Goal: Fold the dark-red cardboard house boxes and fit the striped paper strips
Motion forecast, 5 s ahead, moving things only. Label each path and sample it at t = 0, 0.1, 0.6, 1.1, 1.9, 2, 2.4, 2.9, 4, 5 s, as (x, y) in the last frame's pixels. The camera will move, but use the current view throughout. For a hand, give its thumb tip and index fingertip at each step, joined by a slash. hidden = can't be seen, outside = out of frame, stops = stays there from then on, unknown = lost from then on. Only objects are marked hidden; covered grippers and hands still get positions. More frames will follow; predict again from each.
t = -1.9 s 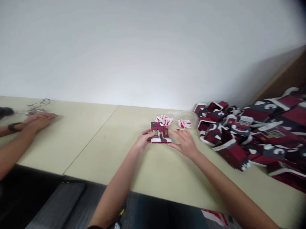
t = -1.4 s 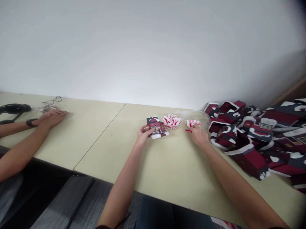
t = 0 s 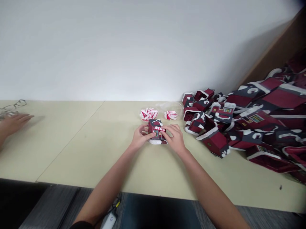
dark-red cardboard house: (157, 132) (157, 133) (156, 134) (156, 134) (155, 135) (155, 135) (154, 135) (152, 134) (148, 143) (124, 129)
red-and-white striped paper strip: (160, 129) (159, 130) (156, 131) (156, 130) (155, 132) (155, 134) (155, 133) (156, 131) hidden (124, 128)
right hand: (162, 131)/(160, 130) (162, 131)/(159, 130) (162, 132)/(158, 130) (163, 132)/(158, 132) (161, 135)/(156, 136) (161, 135)/(156, 136) (161, 135)/(158, 135) (160, 133)/(159, 131) (156, 141)/(153, 139) (156, 137)/(161, 122)

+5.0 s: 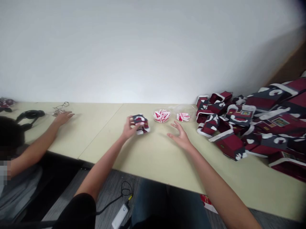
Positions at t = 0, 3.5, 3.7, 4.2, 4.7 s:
dark-red cardboard house: (140, 124) (88, 126) stops
dark-red cardboard house: (229, 145) (168, 135) (168, 136) (168, 135) (165, 132)
red-and-white striped paper strip: (140, 123) (89, 126) stops
red-and-white striped paper strip: hidden hidden hidden (182, 118) (175, 121)
left hand: (140, 124)/(134, 117) (166, 138)/(157, 123) (166, 138)/(157, 123) (168, 137)/(158, 123) (163, 131)/(156, 123)
right hand: (167, 133)/(173, 121) (186, 118)/(187, 116) (181, 122)/(182, 120) (180, 120)/(182, 120) (178, 121)/(177, 122)

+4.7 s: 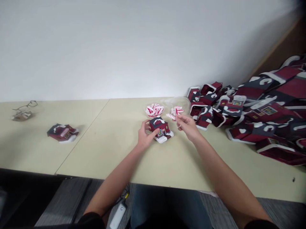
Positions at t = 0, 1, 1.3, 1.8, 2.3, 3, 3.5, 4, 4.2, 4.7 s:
red-and-white striped paper strip: (171, 116) (164, 124) (165, 125) (167, 129) (166, 129) (165, 129) (164, 129) (164, 129) (164, 129) (161, 132)
left hand: (159, 129)/(150, 120) (160, 130)/(149, 121) (161, 132)/(150, 121) (163, 134)/(151, 121) (163, 135)/(151, 120) (161, 133)/(151, 119) (159, 134)/(151, 120) (162, 135)/(153, 121) (160, 133)/(153, 121) (157, 134)/(153, 123)
right hand: (174, 117)/(172, 118) (166, 127)/(164, 122) (166, 128)/(162, 121) (165, 130)/(164, 125) (163, 130)/(164, 127) (162, 128)/(163, 126) (161, 129)/(162, 126) (160, 129)/(164, 126) (160, 129)/(164, 128) (161, 133)/(168, 122)

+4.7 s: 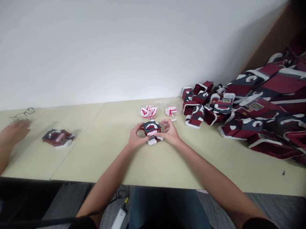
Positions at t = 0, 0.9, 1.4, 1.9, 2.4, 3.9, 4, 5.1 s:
dark-red cardboard house: (153, 132) (151, 134) (133, 135) (73, 135) (70, 135) stops
dark-red cardboard house: (196, 116) (196, 116) (196, 116) (196, 116) (197, 115) (156, 128) (153, 127) (151, 127)
red-and-white striped paper strip: (153, 133) (151, 136) (136, 135) (78, 134) (74, 132) stops
red-and-white striped paper strip: hidden hidden hidden hidden hidden (169, 122) (166, 124) (157, 128)
left hand: (150, 136)/(146, 124) (151, 138)/(148, 126) (135, 136)/(130, 125) (80, 130)/(66, 133) (96, 127)/(73, 128) (158, 131)/(150, 118) (158, 130)/(148, 118) (154, 128)/(145, 119)
right hand: (154, 134)/(161, 123) (153, 138)/(159, 123) (154, 140)/(160, 120) (155, 136)/(159, 121) (190, 114)/(199, 105) (173, 117)/(171, 115) (169, 119)/(169, 117) (158, 133)/(159, 130)

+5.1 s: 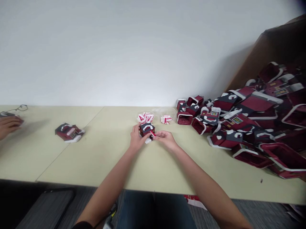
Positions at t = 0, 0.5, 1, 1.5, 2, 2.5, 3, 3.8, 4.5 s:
dark-red cardboard house: (147, 132) (150, 132) (152, 133) (152, 133) (153, 133) (154, 137) (152, 137) (85, 130) (82, 134)
left hand: (150, 133)/(142, 124) (152, 136)/(147, 124) (153, 137)/(148, 125) (155, 139)/(149, 125) (155, 138)/(149, 126) (151, 137)/(149, 126) (153, 137)/(150, 128) (101, 127)/(76, 133) (119, 123)/(97, 122)
right hand: (154, 138)/(154, 135) (155, 136)/(158, 130) (155, 133)/(159, 132) (155, 133)/(159, 132) (154, 134)/(158, 133) (156, 136)/(155, 130) (154, 136)/(155, 131) (158, 132)/(160, 129) unknown

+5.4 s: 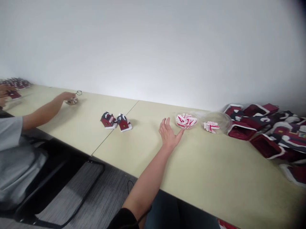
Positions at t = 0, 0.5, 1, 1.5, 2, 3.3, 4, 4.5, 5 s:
dark-red cardboard house: hidden hidden (206, 145) (177, 133) (185, 136) (192, 141) (196, 145) stops
red-and-white striped paper strip: hidden hidden hidden hidden (210, 126) (201, 136) (194, 141) stops
left hand: (182, 129)/(168, 118) (185, 130)/(170, 119) (196, 135)/(187, 127) (176, 123)/(165, 120) (186, 133)/(177, 118) (193, 143)/(183, 119) (195, 148)/(188, 121) (195, 147)/(190, 122) (196, 145)/(190, 123)

